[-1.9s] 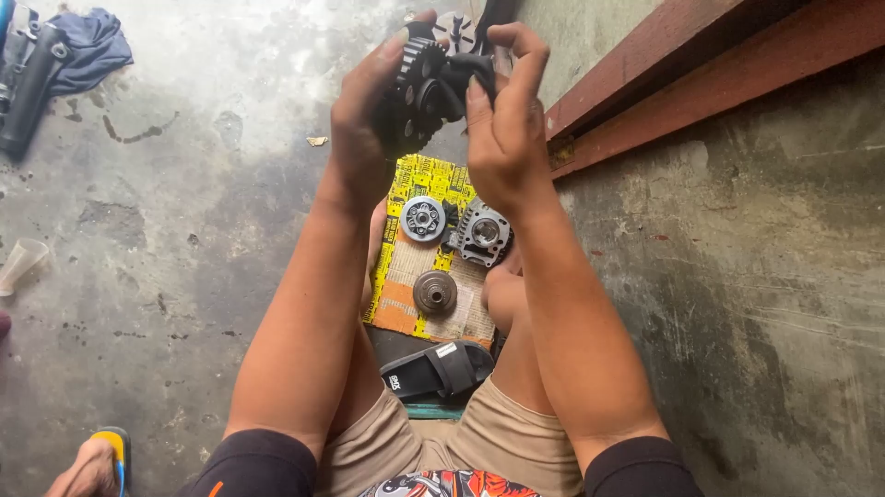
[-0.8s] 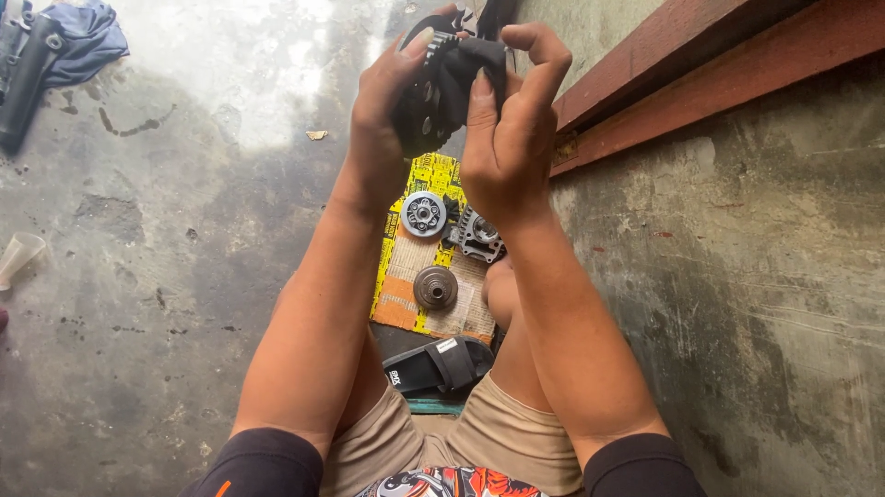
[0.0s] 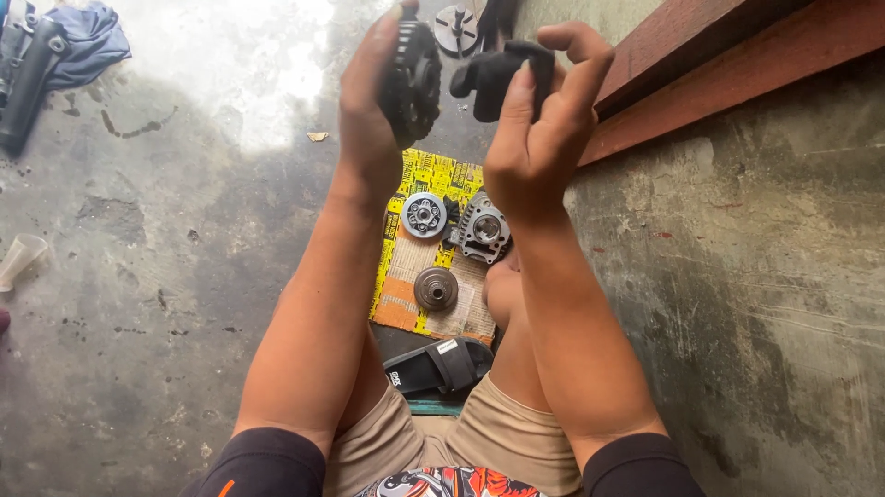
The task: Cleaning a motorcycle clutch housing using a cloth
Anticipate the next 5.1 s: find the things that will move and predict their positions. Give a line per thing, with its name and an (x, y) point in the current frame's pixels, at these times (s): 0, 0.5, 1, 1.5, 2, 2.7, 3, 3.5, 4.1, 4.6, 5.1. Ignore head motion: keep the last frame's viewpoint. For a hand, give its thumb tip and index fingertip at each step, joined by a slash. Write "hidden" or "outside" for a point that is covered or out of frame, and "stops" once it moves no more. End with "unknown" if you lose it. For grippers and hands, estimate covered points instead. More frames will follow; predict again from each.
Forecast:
dark toothed clutch gear with holes: (413, 80) (418, 78) (419, 84) (402, 69) (388, 67) (366, 57) (377, 59) (386, 54) (402, 55) (414, 57) (408, 64)
black cloth: (499, 80) (451, 86) (458, 77) (433, 106) (421, 101) (473, 82) (429, 109) (429, 96) (464, 82) (455, 87) (452, 87)
left hand: (382, 33)/(434, 25) (400, 47)/(436, 7) (396, 45)/(424, 6) (363, 26)/(409, 19) (361, 35)/(391, 8) (302, 30)/outside (325, 34)/outside (341, 32)/outside (350, 27)/outside (395, 52)/(416, 6) (386, 42)/outside
right hand: (524, 73)/(542, 38) (458, 97)/(483, 52) (467, 82)/(482, 40) (443, 111)/(450, 64) (409, 129)/(419, 70) (472, 86)/(503, 41) (424, 133)/(436, 67) (427, 118)/(441, 52) (465, 103)/(486, 38) (469, 119)/(483, 43) (467, 117)/(477, 56)

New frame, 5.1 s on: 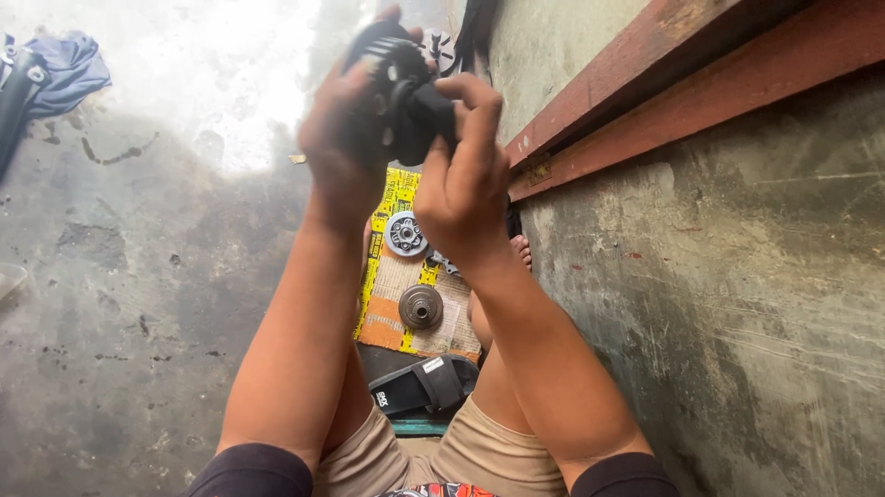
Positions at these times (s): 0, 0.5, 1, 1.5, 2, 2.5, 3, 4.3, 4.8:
dark toothed clutch gear with holes: (383, 94) (396, 105) (402, 98) (396, 103) (397, 107) (387, 102) (393, 89) (363, 89) (368, 90)
black cloth: (425, 116) (458, 126) (445, 99) (477, 100) (433, 96) (457, 98) (412, 117) (397, 135) (413, 119)
left hand: (360, 76)/(395, 11) (373, 90)/(407, 21) (377, 94)/(417, 18) (356, 79)/(408, 23) (383, 87)/(424, 34) (360, 59)/(394, 16) (379, 74)/(405, 31) (320, 59)/(359, 9) (324, 65)/(374, 9)
right hand: (441, 143)/(445, 90) (466, 149)/(477, 102) (460, 139)/(479, 62) (480, 128)/(516, 67) (454, 130)/(484, 50) (468, 125)/(483, 53) (427, 139)/(445, 58) (401, 165)/(396, 92) (427, 138)/(443, 85)

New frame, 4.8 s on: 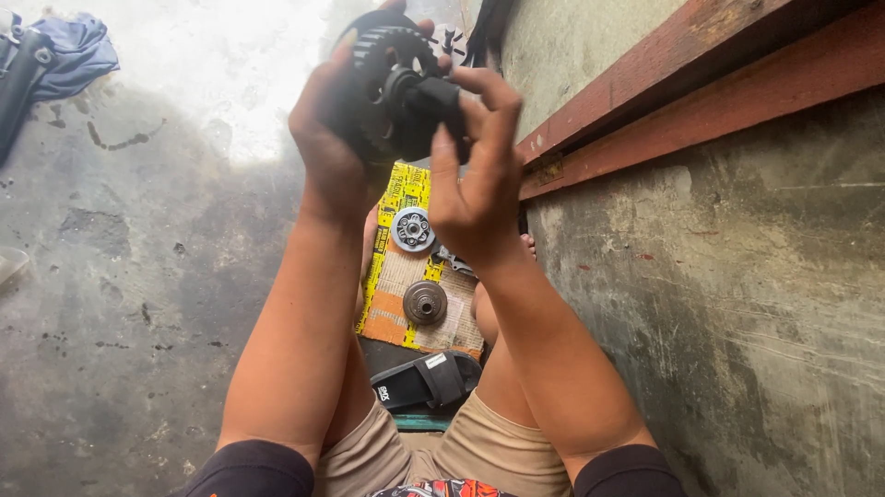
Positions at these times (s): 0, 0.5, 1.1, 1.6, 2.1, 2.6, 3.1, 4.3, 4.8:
black cloth: (430, 113) (432, 114) (422, 119) (429, 118) (442, 102) (449, 108) (429, 84) (478, 95) (491, 61)
left hand: (342, 55)/(393, 0) (376, 73)/(411, 11) (325, 43)/(367, 6) (337, 37)/(378, 16) (335, 55)/(382, 9) (351, 50)/outside (348, 46)/outside (353, 46)/(394, 6) (317, 46)/(375, 5)
right hand: (443, 133)/(464, 79) (444, 133)/(454, 69) (433, 140)/(441, 82) (445, 139)/(451, 73) (455, 123)/(472, 67) (457, 120)/(461, 72) (430, 137)/(439, 76) (493, 84)/(522, 39) (497, 74)/(526, 47)

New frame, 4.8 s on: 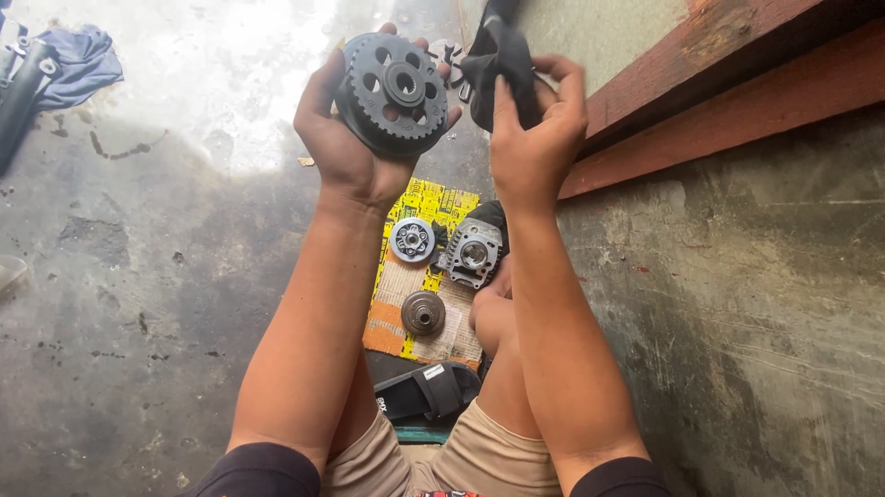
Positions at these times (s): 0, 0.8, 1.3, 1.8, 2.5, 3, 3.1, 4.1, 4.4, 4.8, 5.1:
dark toothed clutch gear with holes: (393, 94) (432, 112) (424, 84) (361, 91) (425, 105) (442, 82) (410, 92) (414, 78) (404, 96) (404, 80) (421, 76)
black cloth: (498, 75) (493, 97) (427, 129) (423, 115) (482, 102) (466, 109) (432, 115) (426, 162) (410, 143) (424, 128) (437, 136)
left hand: (333, 58)/(388, 20) (405, 79)/(460, 52) (366, 57)/(450, 95) (299, 52)/(353, 41) (369, 49)/(429, 41) (412, 49)/(442, 65) (377, 42)/(426, 75) (384, 52)/(386, 17) (397, 74)/(398, 68) (369, 48)/(383, 55) (397, 54)/(382, 26)
right hand: (503, 87)/(532, 63) (471, 81)/(473, 81) (397, 128)/(403, 123) (420, 135)/(419, 136) (466, 109)/(476, 54) (423, 110)/(468, 67) (405, 121)/(421, 87) (429, 120)/(423, 121) (417, 122)/(408, 95) (432, 114)/(431, 101) (456, 108)/(445, 105)

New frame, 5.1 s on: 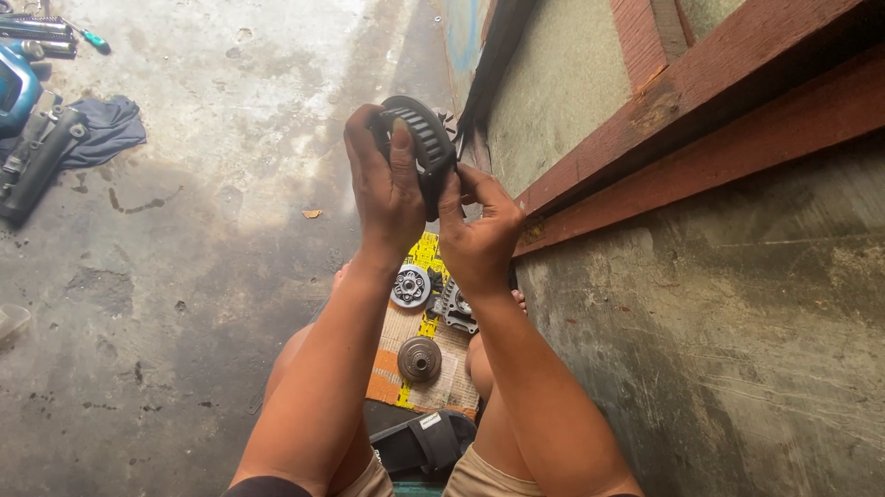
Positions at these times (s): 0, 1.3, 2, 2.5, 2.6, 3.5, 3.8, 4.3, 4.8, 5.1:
dark toothed clutch gear with holes: (420, 146) (403, 166) (416, 197) (420, 214) (422, 216) (416, 187) (425, 201) (429, 214) (426, 182) (435, 204)
black cloth: (434, 196) (434, 194) (449, 213) (450, 202) (449, 202) (458, 226) stops
left hand: (399, 130)/(387, 105) (346, 129)/(390, 149) (401, 144)/(419, 149) (418, 152)/(440, 168) (425, 161)/(444, 176) (402, 138)/(401, 150) (407, 142)/(417, 162) (417, 148)/(437, 173) (401, 139)/(406, 142) (429, 152)/(436, 166)
right hand: (451, 174)/(441, 170) (439, 174)/(431, 176) (454, 184)/(436, 192) (463, 180)/(433, 198) (459, 179)/(426, 198) (463, 181)/(445, 196) (470, 183)/(449, 197) (465, 175)/(441, 208) (467, 179)/(446, 178) (470, 176)/(450, 181)

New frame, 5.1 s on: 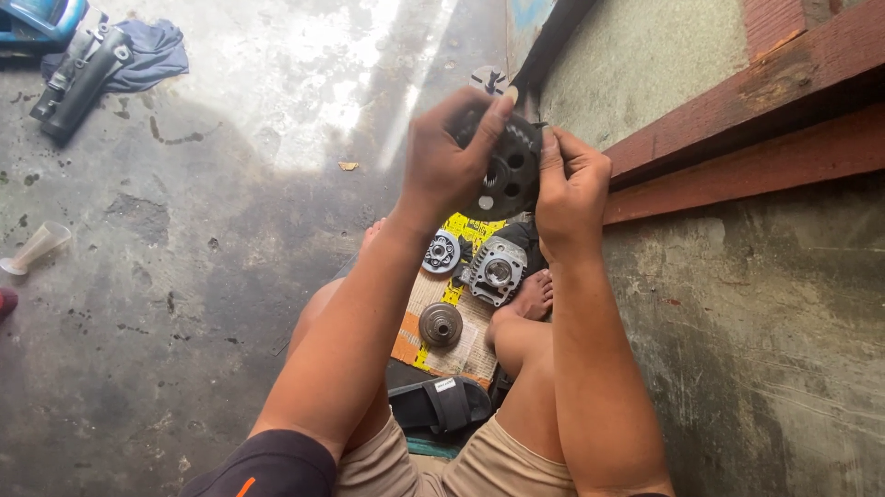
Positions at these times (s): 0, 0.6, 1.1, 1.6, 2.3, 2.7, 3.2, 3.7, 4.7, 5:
dark toothed clutch gear with holes: (501, 166) (498, 161) (492, 136) (479, 146) (482, 178) (493, 138) (485, 168) (488, 128) (485, 175) (488, 130)
black cloth: (523, 195) (521, 192) (519, 189) (518, 190) (522, 186) (525, 183) (526, 175) (528, 166) hidden hidden
left hand: (505, 105)/(506, 123) (476, 98)/(477, 107) (475, 90)/(470, 80) (481, 106)/(480, 92) (498, 105)/(505, 137) (466, 85)/(470, 86) (492, 110)/(495, 128) (451, 77)/(467, 79) (496, 120)/(507, 130) (453, 73)/(468, 84)
right hand: (541, 138)/(516, 142) (541, 134)/(519, 136) (535, 133)/(518, 128) (528, 140)/(511, 128) (526, 139)/(494, 149) (542, 129)/(517, 132) (523, 148)/(504, 138) (542, 123)/(522, 106) (517, 143)/(494, 141) (535, 126)/(520, 116)

